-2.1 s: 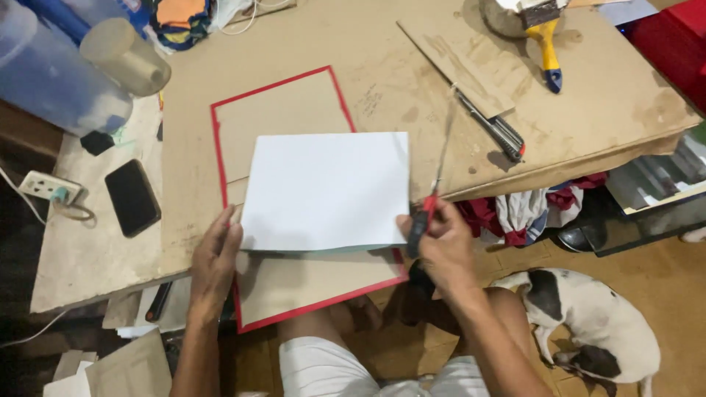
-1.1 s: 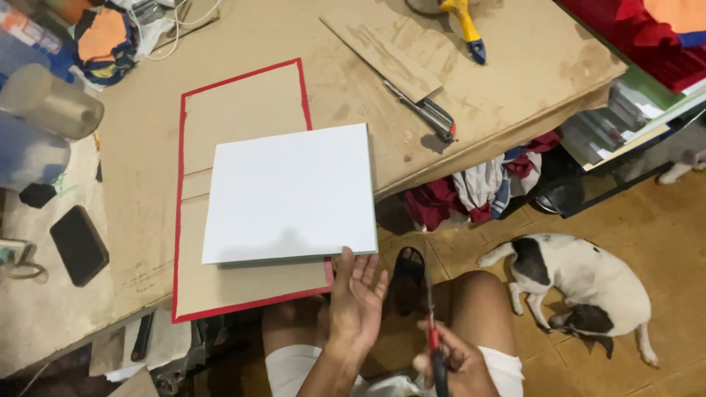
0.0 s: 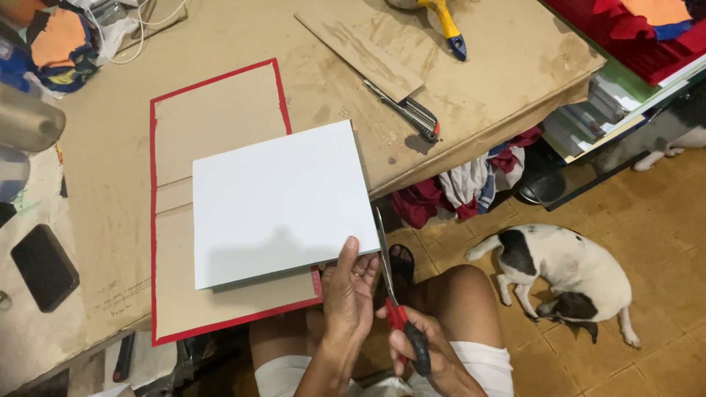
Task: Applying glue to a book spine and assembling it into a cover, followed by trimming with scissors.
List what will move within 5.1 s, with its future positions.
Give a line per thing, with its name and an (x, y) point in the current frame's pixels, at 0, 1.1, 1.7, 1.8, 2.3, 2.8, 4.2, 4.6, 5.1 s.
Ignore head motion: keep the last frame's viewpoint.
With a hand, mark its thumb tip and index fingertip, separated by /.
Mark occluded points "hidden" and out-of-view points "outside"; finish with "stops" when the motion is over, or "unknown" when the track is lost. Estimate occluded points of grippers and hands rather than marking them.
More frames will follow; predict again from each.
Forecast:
white book block with green pages: (284, 205) (284, 202) (286, 202) (285, 201) (282, 201) (288, 215) (288, 222) (301, 244) (305, 243)
scissors with red and black handles: (394, 305) (392, 300) (393, 303) (393, 302) (395, 307) (408, 343) hidden (405, 322) (405, 316)
left hand: (353, 243)/(357, 250) (354, 241)/(356, 245) (354, 240)/(355, 246) (354, 241)/(355, 246) (347, 238)/(346, 240) (356, 257)/(358, 258) (319, 263)/(316, 250) (334, 287)/(324, 268) (337, 287)/(326, 269)
right hand: (391, 332)/(376, 317) (384, 327)/(374, 311) (386, 332)/(378, 315) (385, 332)/(378, 316) (383, 339)/(379, 320) (414, 375)/(399, 366) unknown

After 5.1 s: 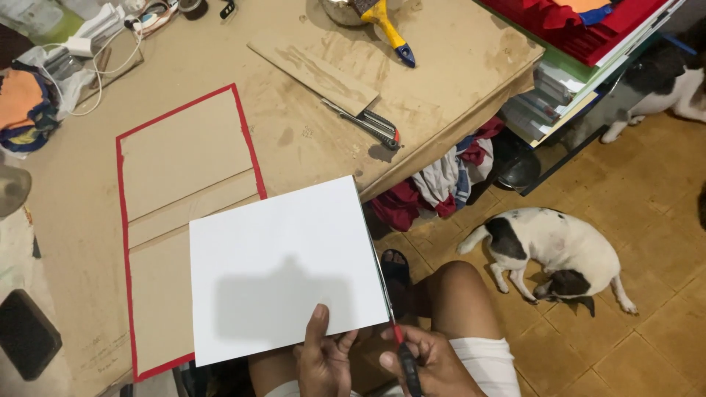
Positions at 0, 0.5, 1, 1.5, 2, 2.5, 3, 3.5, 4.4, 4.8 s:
white book block with green pages: (287, 271) (285, 271) (283, 271) (288, 292) (290, 292) (290, 290) (288, 290) stops
scissors with red and black handles: (396, 328) (397, 331) (387, 296) (393, 313) (406, 314) (391, 304) (397, 337) (404, 330) (410, 314) (398, 325)
left hand: (323, 311)/(313, 293) (321, 307)/(314, 293) (319, 311)/(307, 295) (324, 332)/(300, 310) (317, 329)/(325, 321) (313, 330)/(337, 328) (325, 333)/(308, 316) (308, 327)/(338, 336) (324, 335)/(308, 312) (324, 336)/(315, 316)
right hand: (382, 358)/(378, 342) (388, 366)/(383, 351) (373, 329)/(373, 316) (383, 352)/(380, 330) (380, 348)/(376, 326) (378, 332)/(374, 317) (378, 356)/(376, 344) (386, 360)/(394, 353) (405, 342)/(401, 324) (401, 346)/(386, 325)

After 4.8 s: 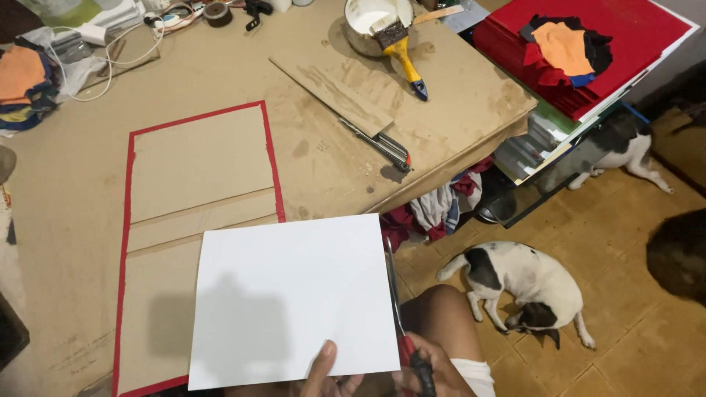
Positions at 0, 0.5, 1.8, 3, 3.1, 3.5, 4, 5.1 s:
white book block with green pages: (293, 301) (288, 276) (292, 276) (274, 284) (268, 275) (287, 259) (250, 253) (258, 213)
scissors with red and black handles: (404, 340) (420, 346) (401, 371) (459, 105) stops
left hand: (333, 346)/(319, 327) (325, 318)/(309, 297) (340, 322)/(342, 332) (287, 360)/(319, 318) outside/(200, 303) (355, 354)/(352, 326) (312, 375)/(316, 337) (322, 291)/(294, 239)
right hand: (399, 363)/(383, 342) (408, 381)/(403, 364) outside/(385, 386) (415, 229)/(406, 212) (354, 351)/(315, 293) (347, 322)/(300, 297) (316, 279)/(290, 251) (317, 160)/(316, 178)

